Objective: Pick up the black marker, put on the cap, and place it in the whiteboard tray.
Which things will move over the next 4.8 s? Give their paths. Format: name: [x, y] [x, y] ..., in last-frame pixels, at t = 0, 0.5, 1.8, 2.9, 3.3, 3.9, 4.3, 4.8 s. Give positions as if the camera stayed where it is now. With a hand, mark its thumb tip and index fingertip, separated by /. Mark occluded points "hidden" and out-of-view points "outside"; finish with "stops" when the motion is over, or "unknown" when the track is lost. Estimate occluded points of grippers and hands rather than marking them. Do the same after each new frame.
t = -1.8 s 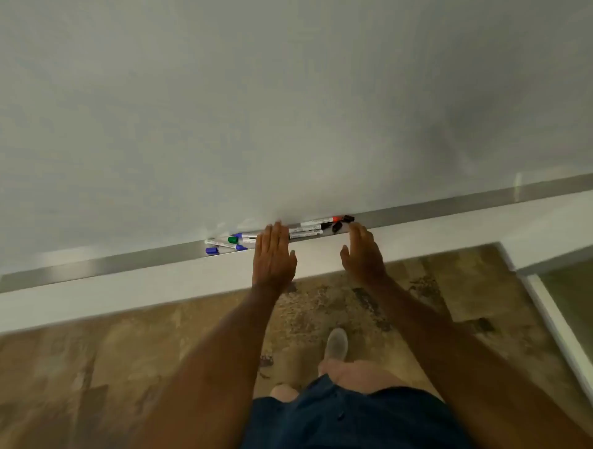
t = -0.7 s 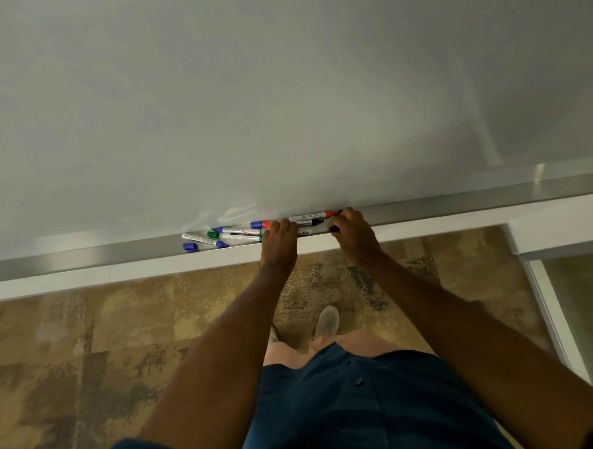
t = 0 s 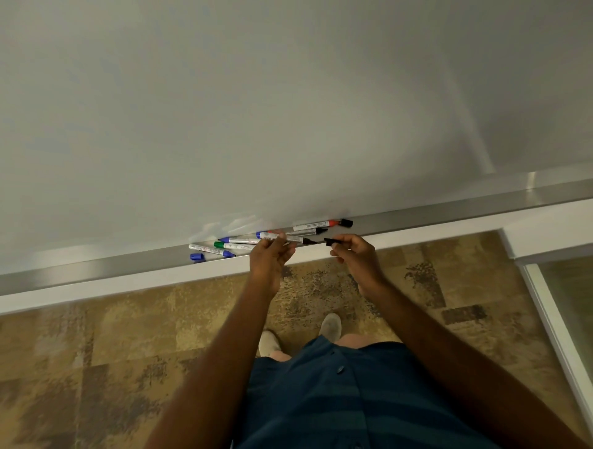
black marker: [290, 239] [285, 254] [352, 232] [342, 227] stops
black marker: [307, 232] [307, 232] [309, 231] [310, 234] [304, 237] [300, 244] [306, 239] [325, 224]
black marker cap: [331, 241] [306, 255] [372, 229] [375, 226] stops
black marker cap: [346, 223] [346, 223] [346, 223] [341, 223] [331, 233] [320, 240] [325, 237] [354, 221]
left hand: [283, 237]/[285, 238] [277, 248]/[281, 249] [298, 241]/[299, 229] [295, 244]/[298, 234] [293, 248]/[297, 237] [293, 247]/[299, 242] [291, 246]/[301, 245] [300, 240]/[302, 231]
right hand: [337, 246]/[335, 239] [314, 260]/[313, 252] [372, 230]/[365, 226] [346, 223]/[349, 218] [336, 236]/[331, 227] [329, 242]/[325, 232] [332, 241]/[328, 230] [363, 224]/[354, 219]

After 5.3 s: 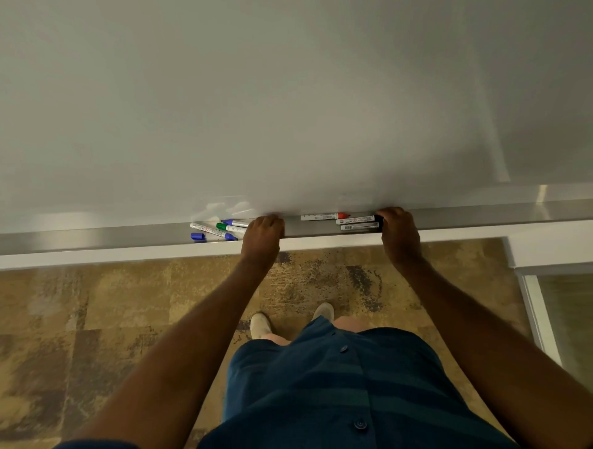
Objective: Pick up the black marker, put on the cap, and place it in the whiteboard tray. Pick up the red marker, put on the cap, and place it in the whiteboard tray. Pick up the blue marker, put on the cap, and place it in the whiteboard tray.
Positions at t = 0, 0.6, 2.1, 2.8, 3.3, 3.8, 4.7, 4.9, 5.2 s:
red marker: [322, 217] [319, 217] [321, 233] [332, 222] [346, 215] [351, 214] stops
blue marker: [238, 223] [238, 223] [238, 223] [238, 223] [238, 223] [230, 223] [218, 223] [219, 223] [232, 217]
red marker cap: hidden hidden [296, 225] [310, 221] [329, 216] stops
blue marker cap: [267, 222] [267, 222] [267, 222] [267, 222] [267, 222] [267, 222] [272, 229] [273, 230] [290, 227]
left hand: [277, 236]/[281, 232] [277, 241]/[280, 232] [291, 225]/[294, 223] [291, 218]/[295, 218] [242, 240]/[248, 226] [246, 239]/[250, 228] [236, 241]/[241, 230] [236, 239]/[241, 228] [240, 220]/[240, 216]
right hand: [384, 222]/[381, 214] [328, 235]/[323, 220] [327, 239]/[327, 227] [346, 226]/[343, 217] [363, 227]/[358, 215] [317, 231]/[310, 226] [274, 238]/[266, 229] [278, 234]/[275, 232] [292, 233]/[292, 223]

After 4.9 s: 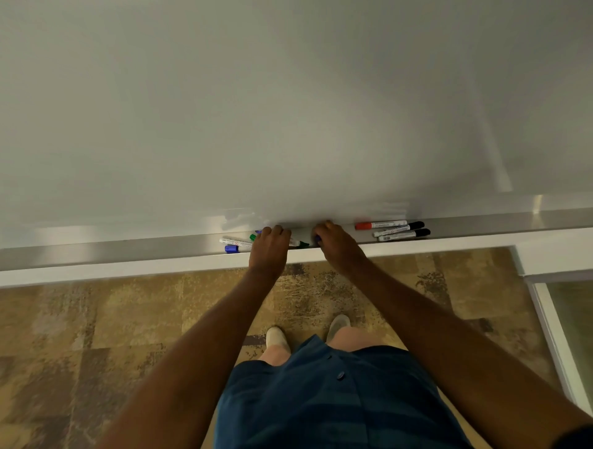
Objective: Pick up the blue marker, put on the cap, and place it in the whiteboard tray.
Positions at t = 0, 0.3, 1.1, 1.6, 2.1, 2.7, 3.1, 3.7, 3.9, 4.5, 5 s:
blue marker: [268, 232] [287, 226] [309, 250] [321, 247] [332, 244] [380, 226] stops
blue marker: [237, 243] [237, 243] [237, 243] [237, 243] [237, 243] [237, 243] [237, 243] [242, 240] [240, 239] [280, 239] [279, 261]
blue marker cap: [317, 239] [337, 235] [335, 249] [348, 246] [359, 243] [402, 228] stops
blue marker cap: [231, 248] [231, 248] [231, 248] [231, 248] [231, 248] [235, 249] [237, 249] [235, 249] [231, 251] [241, 243] [256, 256]
left hand: [279, 249]/[284, 237] [290, 229]/[289, 225] [290, 244]/[296, 248] [303, 244]/[308, 247] [308, 247]/[310, 245] [233, 256]/[234, 245] [226, 256]/[238, 250] [226, 257]/[234, 253] [223, 258]/[229, 253] [231, 249]/[238, 242] [245, 257]/[248, 253]
right hand: [320, 243]/[317, 241] [337, 241]/[337, 232] [341, 256]/[340, 243] [352, 251]/[350, 241] [358, 245]/[352, 238] [405, 234]/[402, 227] [341, 235]/[339, 227] [253, 243]/[254, 243] [248, 242]/[249, 241] [275, 238]/[271, 236] [276, 266]/[274, 256]

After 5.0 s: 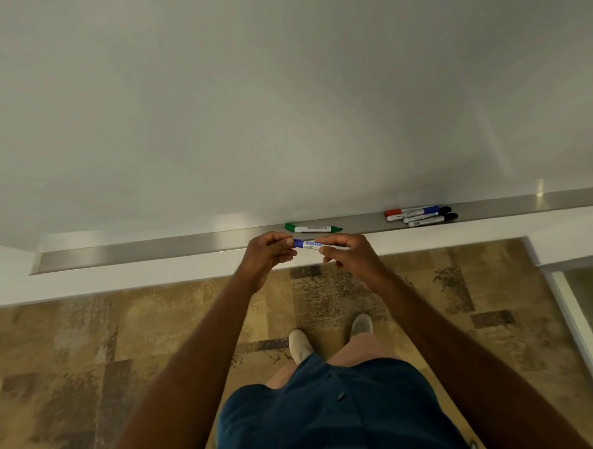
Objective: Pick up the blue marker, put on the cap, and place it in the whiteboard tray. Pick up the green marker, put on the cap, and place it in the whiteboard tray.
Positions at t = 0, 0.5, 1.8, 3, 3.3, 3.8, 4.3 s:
blue marker: [321, 245] [344, 247] [433, 215] stops
green marker: [317, 229] [317, 229] [325, 229] [262, 240] [277, 238] [281, 242] [283, 246]
blue marker cap: [296, 243] [327, 243] [415, 218] stops
green marker cap: [290, 227] [290, 227] hidden [298, 228] [307, 228] [308, 233] [300, 241]
left hand: [290, 242]/[292, 239] [320, 239]/[321, 240] [315, 235]/[319, 228] [257, 245]/[258, 239] [273, 245]/[274, 241] [278, 247]/[278, 243] [279, 247]/[284, 241]
right hand: [322, 247]/[318, 240] [351, 250]/[347, 241] [430, 214]/[430, 208] [298, 230]/[292, 224] [308, 228]/[305, 219] [312, 235]/[312, 227] [307, 243]/[303, 234]

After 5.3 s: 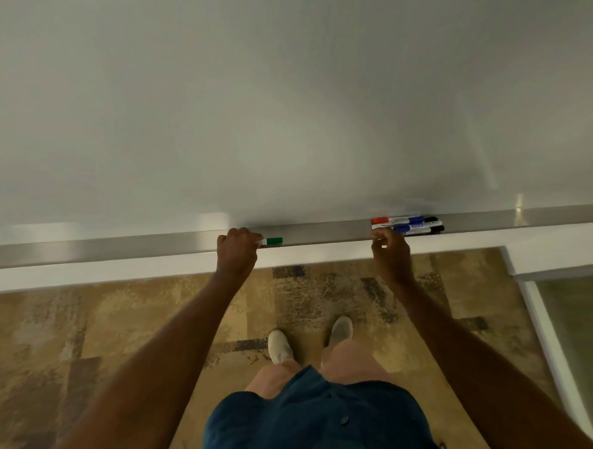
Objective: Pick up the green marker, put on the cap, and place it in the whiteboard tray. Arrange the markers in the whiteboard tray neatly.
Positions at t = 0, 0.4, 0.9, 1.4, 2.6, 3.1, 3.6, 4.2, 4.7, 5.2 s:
blue marker: [393, 223] [393, 223] [391, 224] [389, 230] [257, 236] [262, 237] [261, 238] [261, 236] [261, 237] [253, 237]
blue marker: [423, 225] [423, 225] [427, 225] [425, 224] [302, 227] [255, 225] [261, 231] [259, 230] [260, 231] [253, 230]
blue marker cap: [416, 219] [418, 219] [421, 219] hidden hidden hidden [284, 235] [281, 236] stops
blue marker cap: [400, 228] [400, 228] hidden hidden hidden [271, 219] [286, 230] [282, 231] [279, 230] [277, 231]
left hand: [248, 245]/[259, 237] [247, 246]/[261, 238] [250, 247]/[260, 238] [250, 248]/[259, 239] [252, 248]/[244, 229] [244, 245]/[247, 239] [245, 246]/[245, 239] [247, 248]/[246, 232] [248, 250]/[249, 232] [257, 253]/[261, 237]
right hand: [377, 242]/[377, 233] [400, 237]/[403, 222] [388, 238]/[386, 219] [398, 235]/[393, 222] [274, 251]/[267, 233] [273, 222]/[271, 213] [294, 233]/[289, 226] [291, 238]/[282, 225] [288, 237]/[279, 226] [327, 235]/[323, 228]

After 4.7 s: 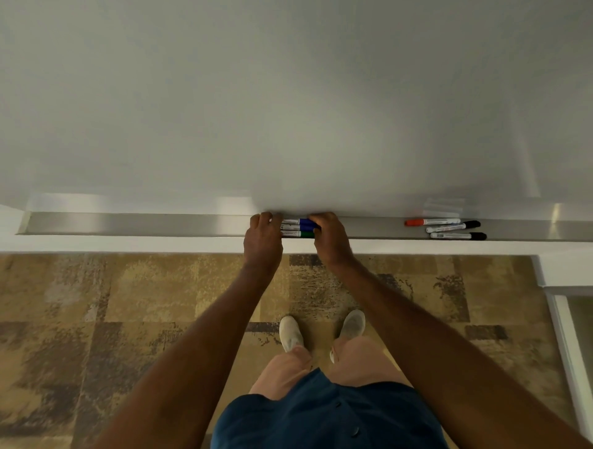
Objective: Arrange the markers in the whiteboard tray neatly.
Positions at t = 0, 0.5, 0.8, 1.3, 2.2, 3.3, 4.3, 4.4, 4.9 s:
black marker: [452, 236] [452, 236] [452, 236] [439, 236] [401, 236] [330, 234] [343, 235] stops
black marker: [448, 228] [448, 228] [448, 228] [442, 230] [402, 232] [329, 228] [341, 228] stops
red marker: [440, 221] [440, 221] [440, 221] [440, 221] [440, 221] [440, 221] [438, 222] [435, 224] [360, 216]
black marker cap: [479, 236] [479, 236] [479, 236] [472, 236] hidden hidden [365, 235] stops
black marker cap: [473, 224] [473, 224] [473, 224] [470, 228] hidden hidden [363, 228] stops
red marker cap: [413, 222] [413, 222] [413, 222] [413, 222] [413, 222] [413, 222] [408, 223] [405, 230] [378, 217]
left hand: [275, 239]/[277, 221] [283, 243]/[289, 227] [280, 243]/[288, 228] [283, 242]/[289, 227] [283, 243]/[288, 227] [281, 241]/[287, 226] [314, 251]/[325, 235] [315, 251]/[325, 235] [316, 255]/[326, 235]
right hand: [316, 230]/[308, 217] [358, 231]/[355, 224] [438, 247]/[439, 232] [443, 245]/[435, 227] [408, 238]/[402, 228] [347, 234]/[335, 223] [420, 237]/[418, 223] [417, 237]/[414, 226] [374, 225]/[374, 216]

